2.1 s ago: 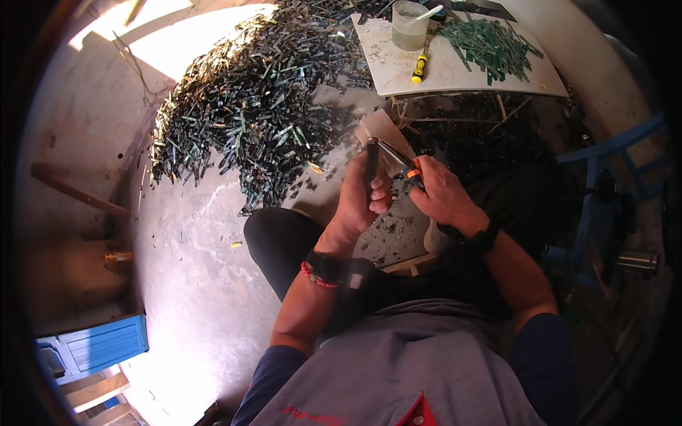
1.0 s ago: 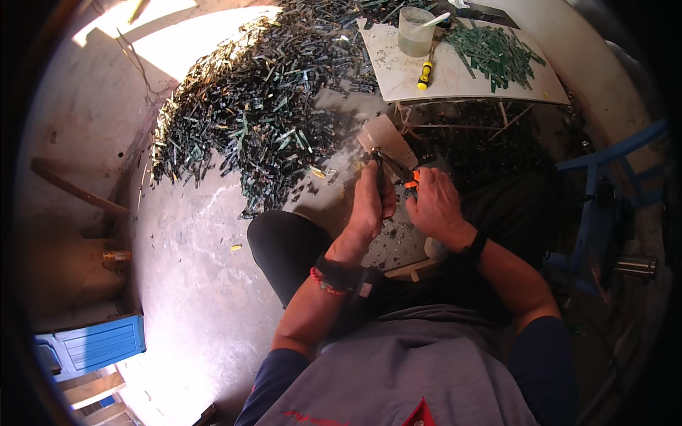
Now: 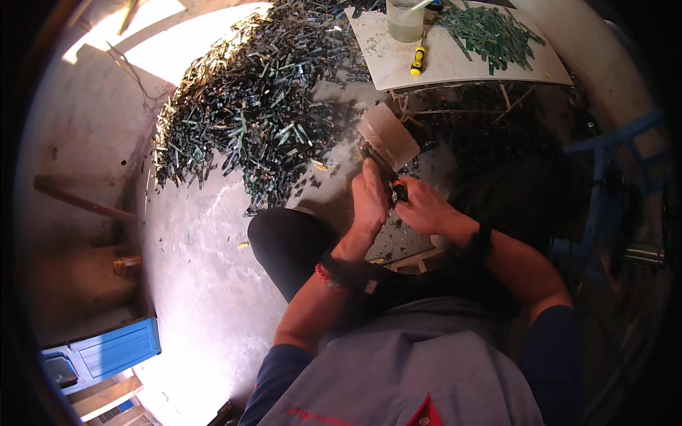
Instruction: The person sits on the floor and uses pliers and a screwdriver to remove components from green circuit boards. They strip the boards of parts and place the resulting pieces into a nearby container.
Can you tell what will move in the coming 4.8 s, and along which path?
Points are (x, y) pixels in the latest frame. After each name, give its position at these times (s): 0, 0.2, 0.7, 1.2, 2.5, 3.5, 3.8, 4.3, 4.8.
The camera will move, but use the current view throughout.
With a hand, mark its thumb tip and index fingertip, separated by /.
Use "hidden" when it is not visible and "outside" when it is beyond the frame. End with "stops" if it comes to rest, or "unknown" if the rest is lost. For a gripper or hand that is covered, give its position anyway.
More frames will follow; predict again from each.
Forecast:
orange and black needle-nose pliers: (397, 185) (403, 181) (427, 168) (426, 182) (414, 186) (414, 216) (423, 200) (409, 188) (411, 187)
narrow green circuit board strip: (375, 170) (374, 174) (379, 181) (372, 165) (377, 169) (356, 163) (359, 162) (370, 162) (376, 164)
left hand: (365, 157)/(390, 181) (360, 161)/(378, 191) (373, 168)/(372, 202) (364, 154)/(368, 188) (370, 154)/(376, 188) (348, 151)/(357, 181) (352, 150)/(358, 180) (362, 153)/(368, 182) (367, 154)/(376, 186)
right hand: (400, 202)/(401, 190) (407, 194)/(410, 180) (437, 178)/(435, 164) (432, 208)/(424, 204) (423, 183)/(408, 210) (419, 227)/(423, 222) (429, 217)/(425, 220) (421, 204)/(402, 210) (420, 199)/(401, 209)

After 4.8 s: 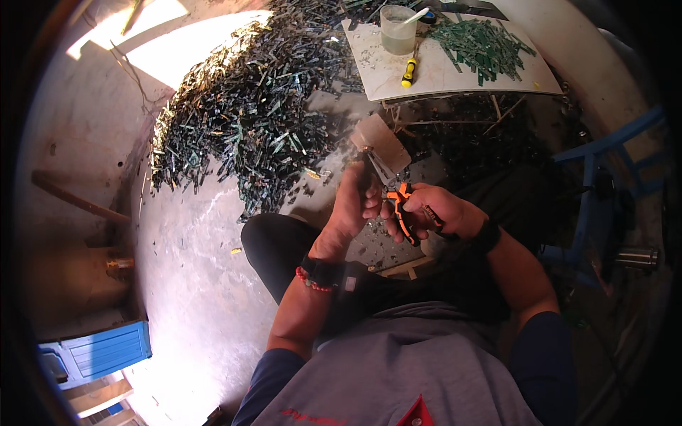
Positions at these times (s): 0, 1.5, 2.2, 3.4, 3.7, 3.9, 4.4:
right hand: (407, 205)/(389, 215) (402, 203)/(407, 215) (418, 201)/(404, 220) (403, 207)/(410, 221) (405, 204)/(413, 210) (404, 209)/(402, 225) (409, 202)/(398, 224)

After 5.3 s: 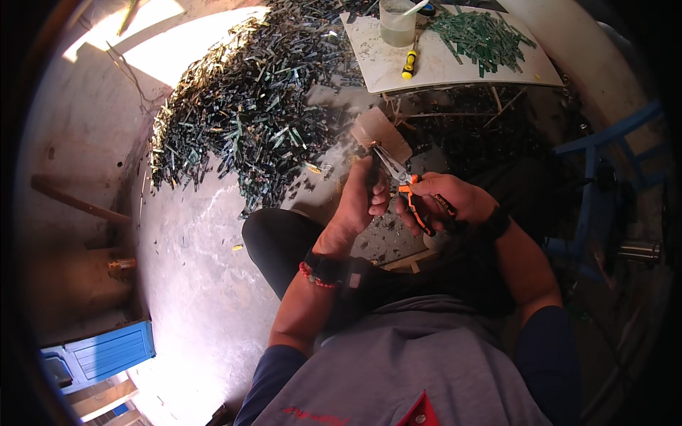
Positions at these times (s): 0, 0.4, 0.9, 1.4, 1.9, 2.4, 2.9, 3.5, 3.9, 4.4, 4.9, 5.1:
orange and black needle-nose pliers: (407, 184) (407, 185) (404, 187) (407, 185) (407, 185) (404, 185) (403, 186) (406, 180) (400, 181) (403, 174) stops
left hand: (363, 159)/(389, 181) (363, 162)/(388, 180) (364, 164)/(370, 189) (360, 158)/(368, 186) (361, 156)/(371, 183) (364, 157)/(370, 187) (360, 161)/(385, 183) (362, 159)/(367, 186) (354, 153)/(358, 182) (356, 154)/(368, 186) (356, 152)/(376, 184) (357, 154)/(374, 182)
right hand: (413, 185)/(404, 212) (411, 184)/(404, 212) (410, 189)/(399, 213) (415, 189)/(401, 212) (415, 187)/(402, 212) (411, 184)/(399, 213) (408, 180)/(401, 211) (400, 190)/(411, 197) (404, 195)/(404, 183) (408, 190)/(409, 170) stops

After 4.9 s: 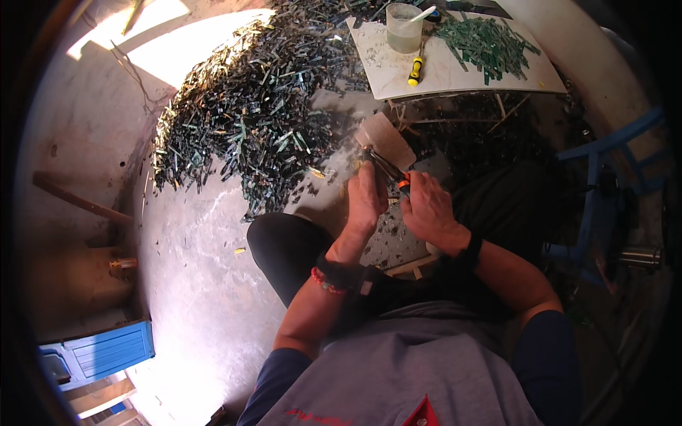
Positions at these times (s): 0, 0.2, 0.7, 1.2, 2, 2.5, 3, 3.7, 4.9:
left hand: (362, 159)/(381, 190) (362, 160)/(379, 188) (370, 164)/(384, 187) (367, 164)/(386, 187) (360, 161)/(367, 189) (360, 161)/(373, 190) (361, 162)/(376, 194) (365, 162)/(375, 191) (371, 168)/(386, 189)
right hand: (409, 198)/(411, 178) (409, 195)/(413, 176) (409, 197)/(414, 182) (405, 200)/(408, 189) (411, 193)/(412, 177) (410, 195)/(414, 178) (414, 190)/(418, 180) (414, 196)/(418, 178) (404, 208)/(404, 195)

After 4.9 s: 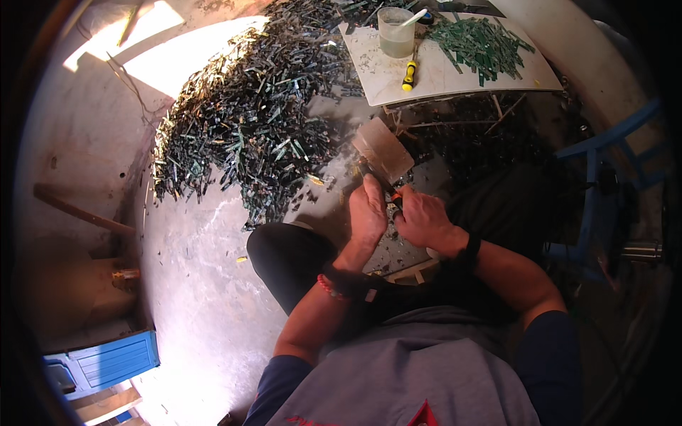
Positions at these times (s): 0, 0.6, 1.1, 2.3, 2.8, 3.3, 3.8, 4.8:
orange and black needle-nose pliers: (395, 195) (464, 113) (442, 70) stops
narrow green circuit board strip: (372, 182) (366, 177) (368, 170) (375, 176) (385, 168) (395, 160) stops
left hand: (368, 175)/(383, 196) (356, 168)/(366, 197) (363, 164)/(369, 192) (362, 154)/(390, 168) (352, 153)/(389, 168) (366, 159)/(394, 189) (362, 156)/(383, 181) (364, 157)/(384, 186)
right hand: (402, 214)/(402, 201) (459, 134)/(467, 133) (440, 80)/(451, 77) (383, 210)/(372, 146) (384, 198)/(380, 145) (407, 129)/(387, 160) (401, 133)/(388, 153) (404, 145)/(390, 145)

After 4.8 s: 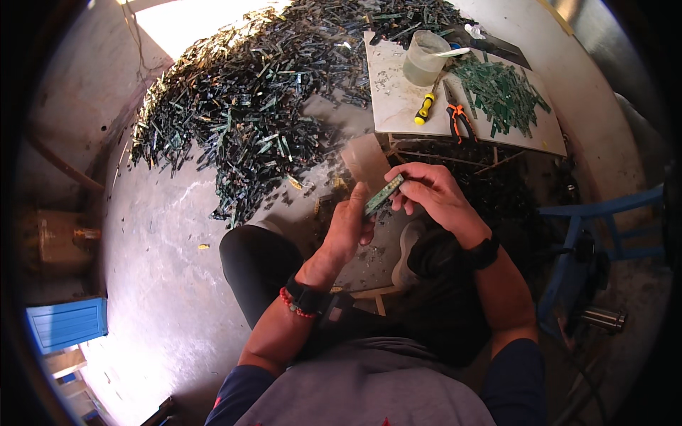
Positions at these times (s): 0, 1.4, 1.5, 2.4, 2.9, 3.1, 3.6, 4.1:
narrow green circuit board strip: (384, 195) (378, 200) (377, 197) (361, 184) (371, 183) (372, 186) (376, 190) (380, 193)
yellow and black screwdriver: (429, 99) (429, 99) (429, 99) (429, 102) (463, 141) (452, 158) stops
left hand: (357, 183)/(370, 216) (362, 194)/(366, 226) (362, 192)/(365, 225) (349, 183)/(354, 214) (357, 180)/(360, 214) (357, 181)/(360, 215) unknown
right hand: (404, 184)/(389, 180) (396, 185)/(384, 184) (397, 181)/(385, 180) (414, 123)/(422, 114) (495, 138)/(491, 135) (485, 145)/(481, 143) (479, 146)/(477, 147) (480, 147)/(479, 150)

